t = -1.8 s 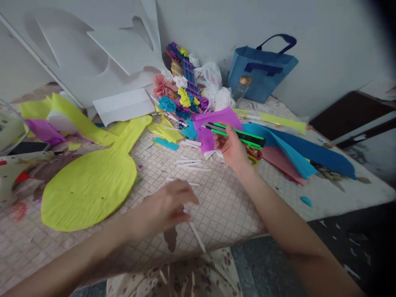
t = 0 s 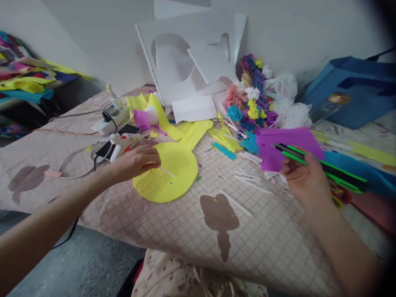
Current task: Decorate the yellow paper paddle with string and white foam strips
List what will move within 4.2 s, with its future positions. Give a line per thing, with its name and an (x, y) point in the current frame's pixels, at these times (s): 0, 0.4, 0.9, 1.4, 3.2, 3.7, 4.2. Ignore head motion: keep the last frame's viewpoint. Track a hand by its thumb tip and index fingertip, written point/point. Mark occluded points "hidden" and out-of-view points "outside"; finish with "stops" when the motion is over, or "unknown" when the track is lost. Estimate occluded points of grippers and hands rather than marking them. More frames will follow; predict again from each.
green utility knife: (319, 167) (322, 168) (320, 165) (343, 164) (284, 169) (302, 165) (309, 165)
white foam strip: (165, 171) (164, 172) (167, 171) (246, 188) hidden hidden hidden
left hand: (160, 164)/(159, 169) (147, 157)/(149, 157) (160, 167)/(160, 169) (235, 184)/(238, 184) unknown
right hand: (305, 153)/(296, 150) (308, 155)/(298, 150) (307, 152)/(297, 149) (335, 150)/(318, 147) (269, 164)/(258, 159) (291, 157)/(276, 152) (300, 155)/(284, 151)

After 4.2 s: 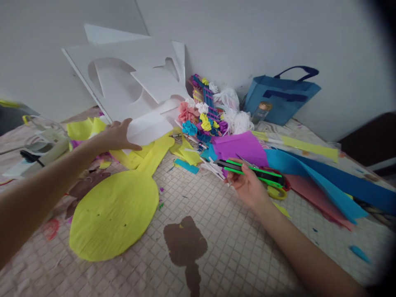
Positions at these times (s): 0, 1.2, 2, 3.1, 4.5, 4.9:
green utility knife: (251, 172) (270, 168) (273, 198) (246, 196) (242, 193) (240, 191)
white foam sheet: (147, 129) (204, 234) (207, 235) (202, 241) stops
left hand: (141, 147)/(132, 120) (147, 219)/(161, 203) (203, 242)/(212, 227) (216, 236)/(223, 220) stops
right hand: (243, 164)/(232, 161) (264, 158)/(252, 157) (255, 188)/(244, 181) (226, 192)/(220, 183) (223, 190)/(217, 182) (222, 191)/(215, 187)

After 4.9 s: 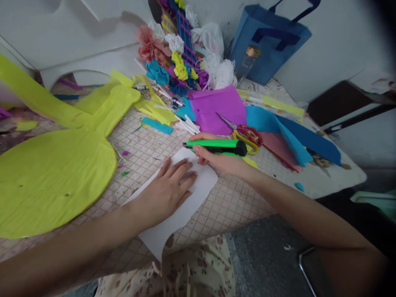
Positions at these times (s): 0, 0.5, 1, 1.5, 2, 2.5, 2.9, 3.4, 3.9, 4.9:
green utility knife: (215, 146) (219, 150) (223, 152) (229, 157) (243, 171) (249, 179) (269, 198) (258, 155) (251, 141) (211, 151)
left hand: (190, 190)/(195, 178) (190, 189)/(195, 178) (190, 189)/(194, 179) (190, 189)/(195, 180) (190, 189)/(196, 179) (189, 188)/(195, 179) (188, 188)/(195, 179) (187, 167)/(193, 157) (205, 159)/(204, 163) (183, 191)/(190, 179)
right hand: (195, 147)/(189, 145) (198, 150)/(193, 148) (201, 153)/(196, 150) (206, 157)/(201, 154) (218, 170)/(211, 162) (224, 175)/(216, 168) (240, 192)/(232, 182) (240, 147)/(231, 142) (238, 132)/(232, 127) (192, 150)/(187, 145)

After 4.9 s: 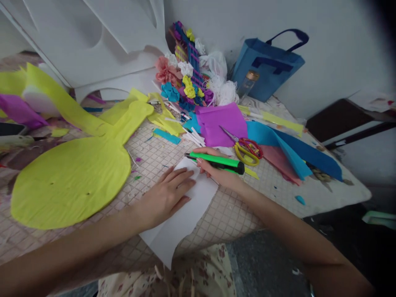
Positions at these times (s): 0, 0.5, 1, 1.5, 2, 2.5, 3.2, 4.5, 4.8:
green utility knife: (215, 161) (215, 159) (217, 159) (225, 159) (237, 163) (222, 165) (216, 161) (225, 167) (237, 175)
white foam strip: (213, 176) (212, 177) (212, 177) (209, 172) (209, 167) hidden hidden hidden (210, 166)
right hand: (198, 159)/(194, 154) (197, 159)/(192, 153) (198, 158)/(194, 153) (205, 161)/(200, 157) (222, 157)/(215, 152) (203, 162)/(198, 155) (197, 161)/(193, 155) (205, 168)/(200, 164) (215, 176)/(209, 168)

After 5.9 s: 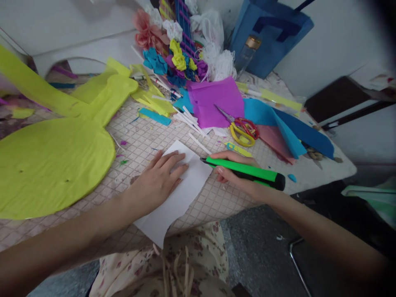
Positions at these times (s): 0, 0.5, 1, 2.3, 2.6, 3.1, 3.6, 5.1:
green utility knife: (244, 171) (255, 180) (265, 179) (215, 142) (235, 161) (265, 162) (212, 140) (214, 149)
white foam sheet: (170, 191) (170, 191) (170, 191) (170, 191) (170, 191) (170, 191) (170, 191) (167, 199)
left hand: (179, 177)/(187, 169) (179, 177)/(186, 170) (179, 178)/(186, 169) (180, 178)/(185, 169) (180, 179)/(185, 169) (179, 179)/(185, 168) (179, 179)/(185, 167) (172, 171)/(171, 146)
right hand: (218, 168)/(211, 160) (228, 177)/(220, 167) (237, 170)/(229, 161) (193, 145)/(188, 141) (211, 161)/(205, 154) (233, 167)/(224, 161) (189, 140)/(184, 134) (195, 142)/(191, 132)

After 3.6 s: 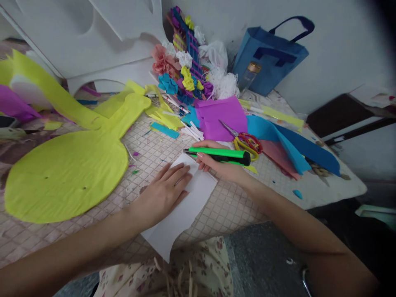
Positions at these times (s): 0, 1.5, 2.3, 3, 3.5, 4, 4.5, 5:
green utility knife: (218, 154) (220, 163) (222, 156) (217, 157) (213, 157) (209, 155) (211, 155) (211, 158)
white foam sheet: (176, 204) (174, 210) (173, 206) (166, 209) stops
left hand: (186, 191)/(192, 178) (180, 183)/(179, 159) (185, 179)/(179, 168) (172, 173)/(174, 162) (191, 215)/(192, 181) stops
right hand: (197, 154)/(192, 148) (202, 156)/(198, 146) (200, 161)/(200, 145) unknown

